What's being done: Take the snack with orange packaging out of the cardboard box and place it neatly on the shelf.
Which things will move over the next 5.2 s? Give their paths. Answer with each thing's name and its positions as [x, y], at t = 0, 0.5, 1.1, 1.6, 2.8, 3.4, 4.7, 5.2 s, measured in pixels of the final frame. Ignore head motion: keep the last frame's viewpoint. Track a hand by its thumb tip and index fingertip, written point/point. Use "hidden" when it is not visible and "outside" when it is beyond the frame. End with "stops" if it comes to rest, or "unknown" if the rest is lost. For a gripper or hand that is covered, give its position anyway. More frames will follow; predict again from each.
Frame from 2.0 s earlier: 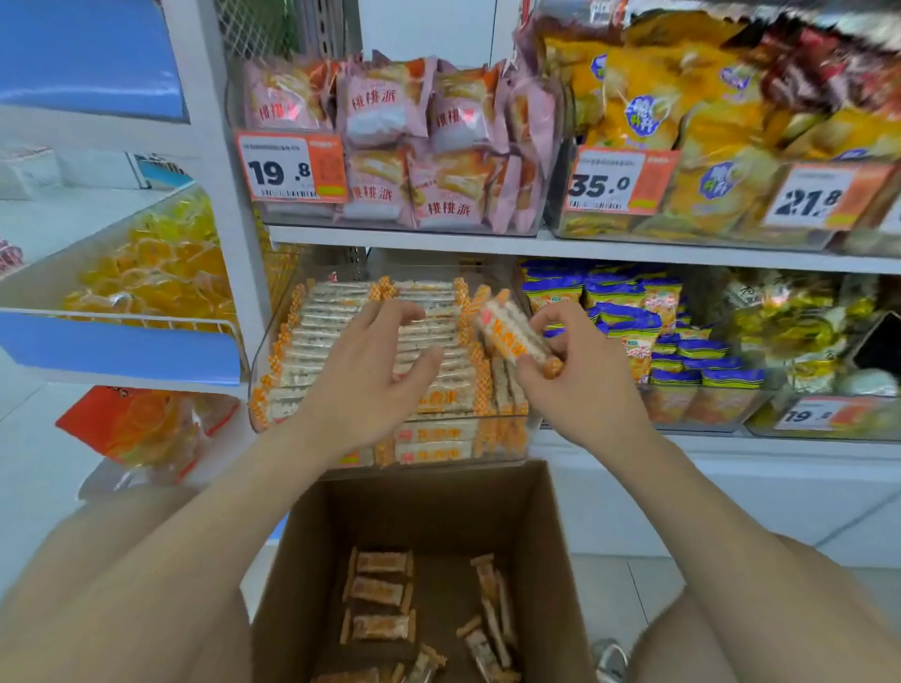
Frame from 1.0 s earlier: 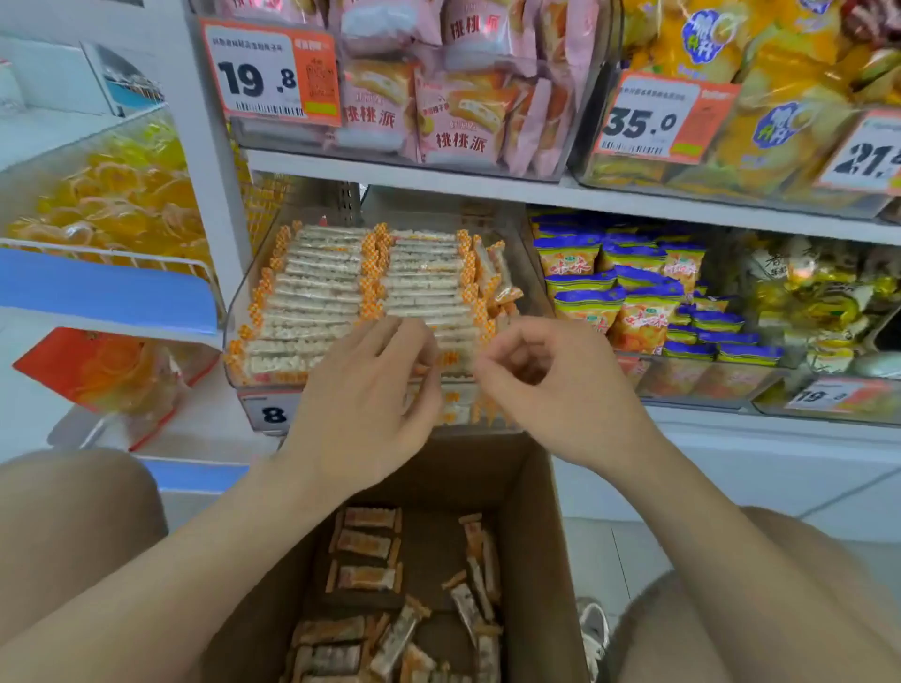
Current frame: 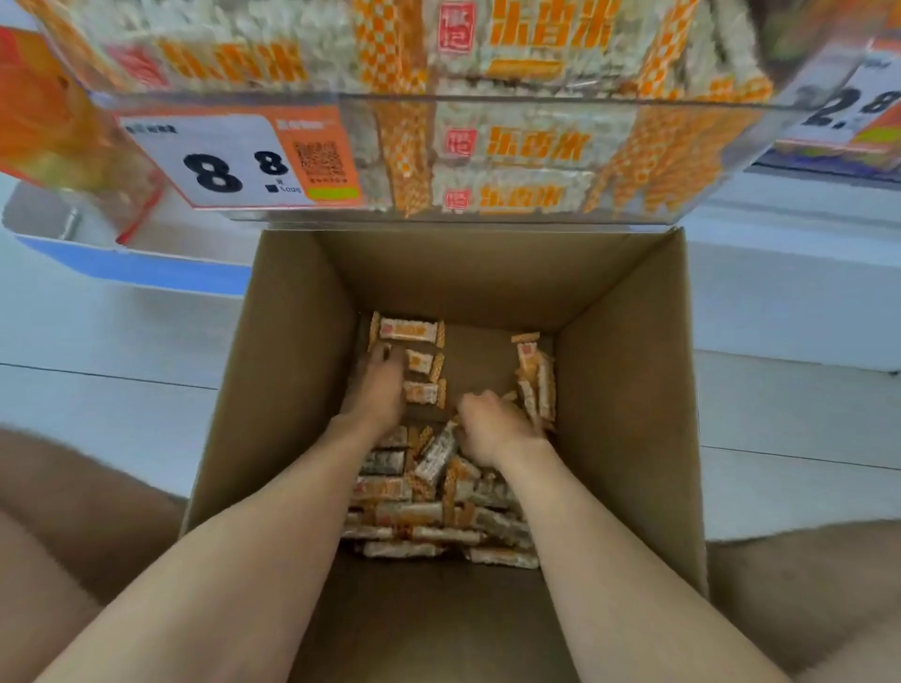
bunch of orange and white snack bars: [418, 377] [437, 375] [472, 388] [480, 353] outside outside stops
orange and white snack bar: [436, 455] [436, 455] [436, 455] [436, 455] [436, 455] [436, 455] [413, 412] [440, 401]
orange and white snack bar: hidden hidden hidden hidden hidden hidden [469, 409] [491, 369]
left hand: [390, 389]/[404, 359] [423, 400]/[424, 366] [445, 431]/[473, 358] [452, 362]/[505, 255] [540, 24]/outside [568, 278]/[557, 269] [413, 425]/[413, 411] [436, 424]/[438, 354]
right hand: [467, 427]/[464, 424] [481, 394]/[481, 382] [488, 377]/[489, 350] [507, 378]/[494, 316] outside [693, 226]/[628, 211] [460, 416]/[457, 417] [506, 354]/[483, 335]

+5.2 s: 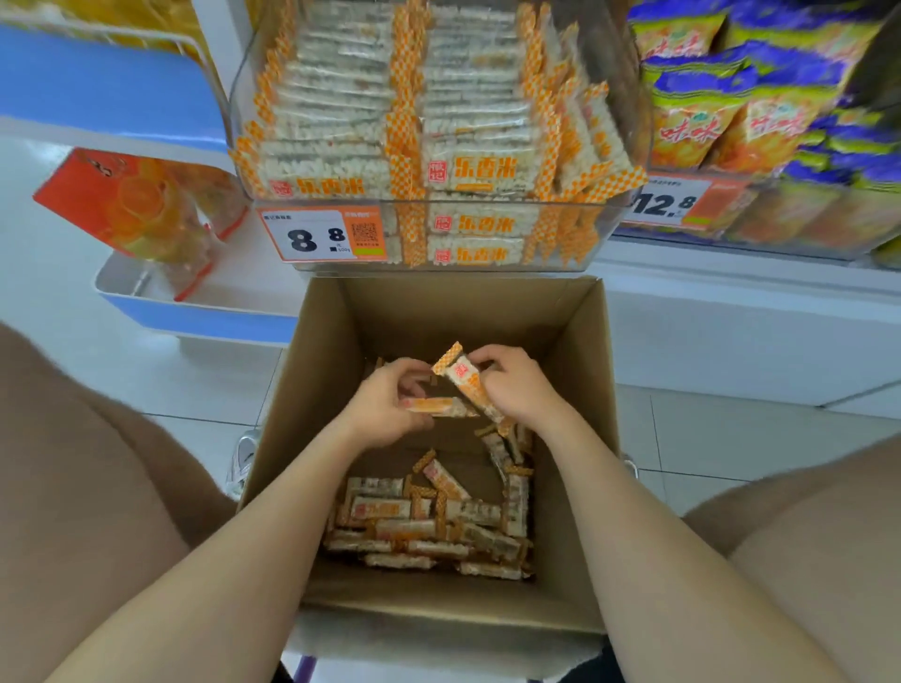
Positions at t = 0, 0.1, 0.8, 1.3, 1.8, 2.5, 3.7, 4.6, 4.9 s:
orange and white snack bar: [570, 59] [570, 59] [570, 59] [570, 59] [570, 59] [570, 59] [642, 56] [611, 18] [604, 8]
orange and white snack bar: [434, 407] [435, 398] [535, 225] [632, 131] [614, 165] [596, 126] stops
orange and white snack bar: [473, 386] [471, 367] [618, 196] [693, 45] [700, 79] [629, 91] [624, 123] stops
left hand: [431, 427]/[432, 374] [430, 423]/[426, 339] [542, 226]/[526, 128] [617, 178]/[675, 128] [608, 196]/[639, 179] [594, 172]/[609, 131] [545, 50]/[561, 70] [567, 65]/[580, 52] [564, 66]/[580, 51]
right hand: [483, 371]/[466, 358] [492, 359]/[465, 348] [642, 173]/[622, 147] [725, 9]/outside [731, 78]/[742, 32] [621, 107]/[629, 130] [707, 18]/outside outside/[668, 0] [630, 20]/[634, 31]

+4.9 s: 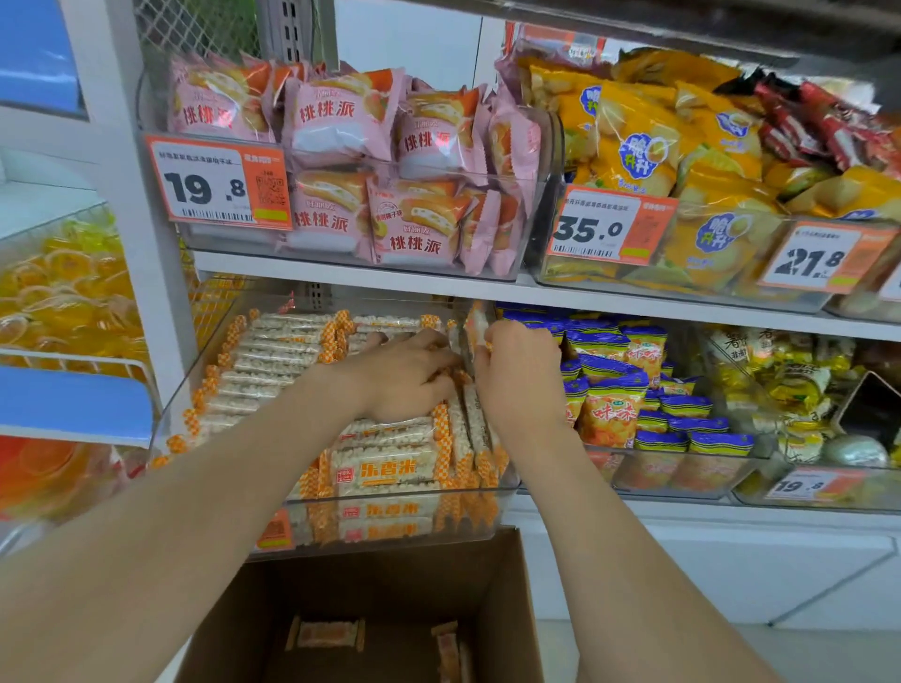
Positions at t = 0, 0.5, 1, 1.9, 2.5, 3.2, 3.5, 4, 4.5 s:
orange and white snack bar: hidden hidden hidden hidden hidden outside outside [280, 567] [279, 433]
orange and white snack bar: hidden hidden hidden hidden hidden outside outside [300, 555] [288, 415]
left hand: [450, 376]/[464, 358] [453, 376]/[452, 339] [379, 438]/[353, 394] outside outside outside outside [272, 525]/[293, 495] [215, 404]/[221, 383]
right hand: [493, 350]/[496, 357] [479, 360]/[487, 367] [419, 422]/[452, 368] outside outside outside outside [317, 575]/[311, 507] [319, 444]/[323, 385]

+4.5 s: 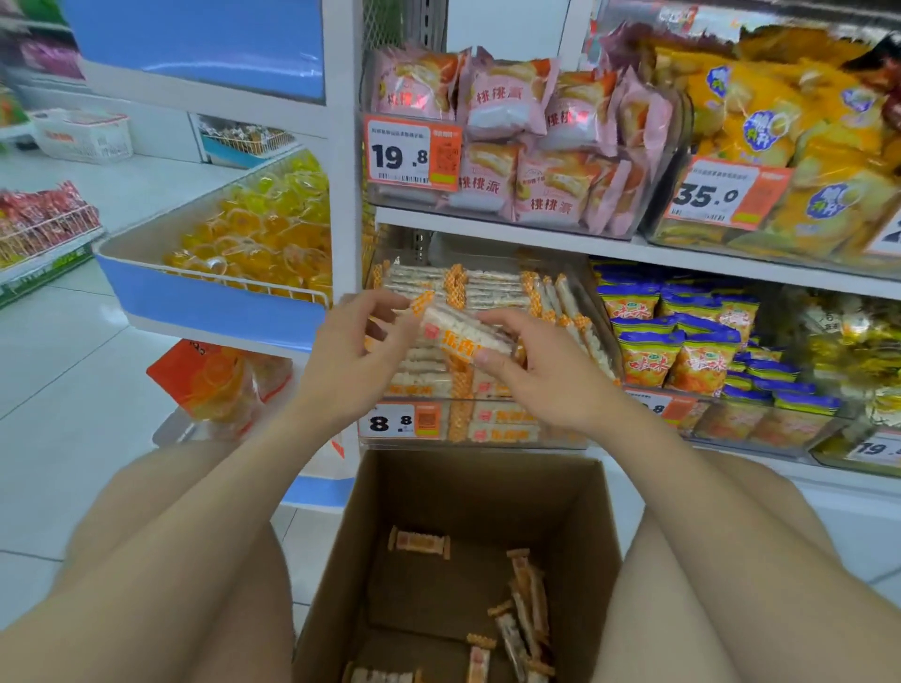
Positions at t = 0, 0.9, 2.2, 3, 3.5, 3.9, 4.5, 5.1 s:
orange and white snack bar: [459, 338] [409, 262] [415, 270] stops
orange and white snack bar: [467, 325] [408, 250] [417, 256] stops
orange and white snack bar: hidden hidden hidden hidden [417, 617] [432, 599] [458, 585] [440, 458]
orange and white snack bar: [479, 662] [479, 662] [479, 662] [479, 662] [478, 616] [486, 597] [469, 551] [453, 460]
left hand: [412, 316]/[410, 303] [415, 331]/[404, 318] [420, 598]/[419, 591] outside/[404, 660] [413, 666]/[409, 600] [434, 641]/[439, 605] [443, 578]/[446, 562] [436, 446]/[449, 432]
right hand: [478, 352]/[476, 312] [439, 276]/[425, 242] [483, 603]/[473, 604] outside [456, 643]/[473, 631] [499, 621]/[500, 617] [485, 553]/[481, 556] [461, 485]/[461, 464]

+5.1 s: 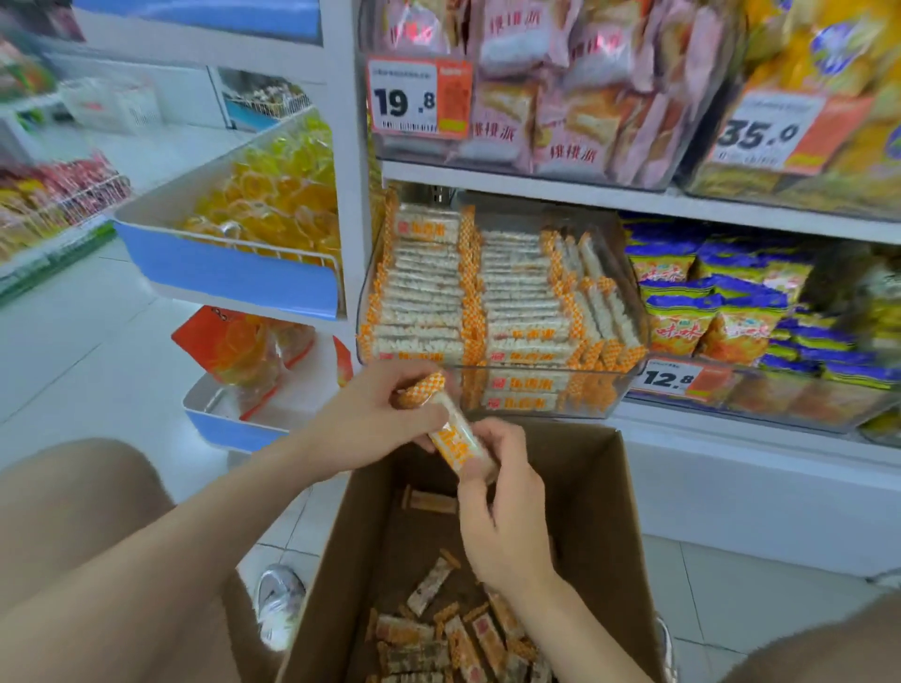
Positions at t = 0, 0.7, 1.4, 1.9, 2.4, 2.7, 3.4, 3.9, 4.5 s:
orange and white snack bar: [445, 425] [417, 227] [418, 237] [424, 242] stops
orange and white snack bar: [459, 427] [422, 213] [421, 222] [427, 228] stops
orange and white snack bar: [431, 501] [431, 501] [431, 501] [431, 501] [431, 501] [437, 497] [442, 517] [465, 510] [467, 495]
orange and white snack bar: [431, 584] [431, 584] [431, 584] [431, 584] [431, 584] [431, 584] [478, 513] [494, 501] [476, 476]
left hand: [443, 412]/[456, 398] [376, 281]/[372, 279] [387, 291]/[379, 278] [443, 445]/[443, 438] [420, 538]/[429, 512] [418, 547]/[432, 494] [414, 541]/[426, 515] [452, 497]/[458, 499] [438, 504]/[477, 436]
right hand: [468, 453]/[468, 431] [454, 249]/[445, 204] [446, 245]/[458, 205] [468, 466]/[454, 475] [496, 553]/[496, 552] [454, 591]/[432, 560] [495, 531]/[492, 518] [519, 510]/[508, 504] [484, 467]/[477, 468]

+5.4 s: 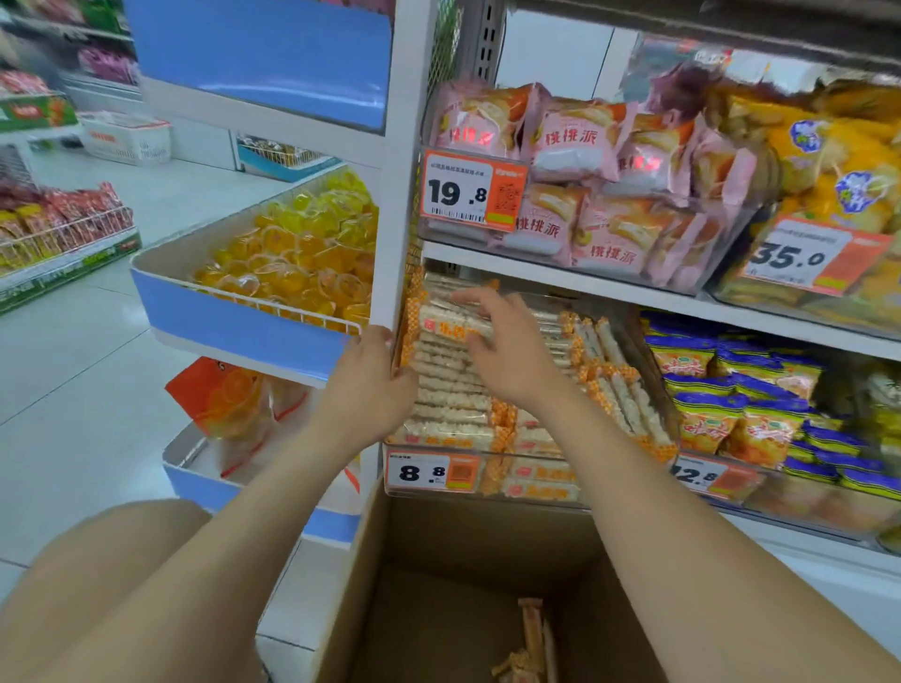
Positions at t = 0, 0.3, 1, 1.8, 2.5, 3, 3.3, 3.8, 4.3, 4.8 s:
orange and white snack bar: hidden hidden hidden hidden outside [468, 622] [492, 597] [508, 547] [457, 410] [447, 349]
orange and white snack bar: outside outside outside outside outside [498, 614] [520, 598] [514, 526] [473, 395] [448, 334]
left hand: [405, 368]/[392, 344] [396, 378]/[396, 354] [408, 379]/[404, 346] outside outside [458, 638]/[481, 600] [487, 587]/[511, 571] [482, 545]/[506, 495] [452, 388]/[462, 360] [396, 374]/[399, 342]
right hand: [475, 337]/[452, 298] [465, 340]/[454, 294] [470, 359]/[464, 320] outside [514, 673]/[515, 664] [497, 631]/[512, 587] [507, 602]/[525, 544] [540, 537]/[550, 470] [473, 432]/[484, 351] [476, 353]/[461, 309]

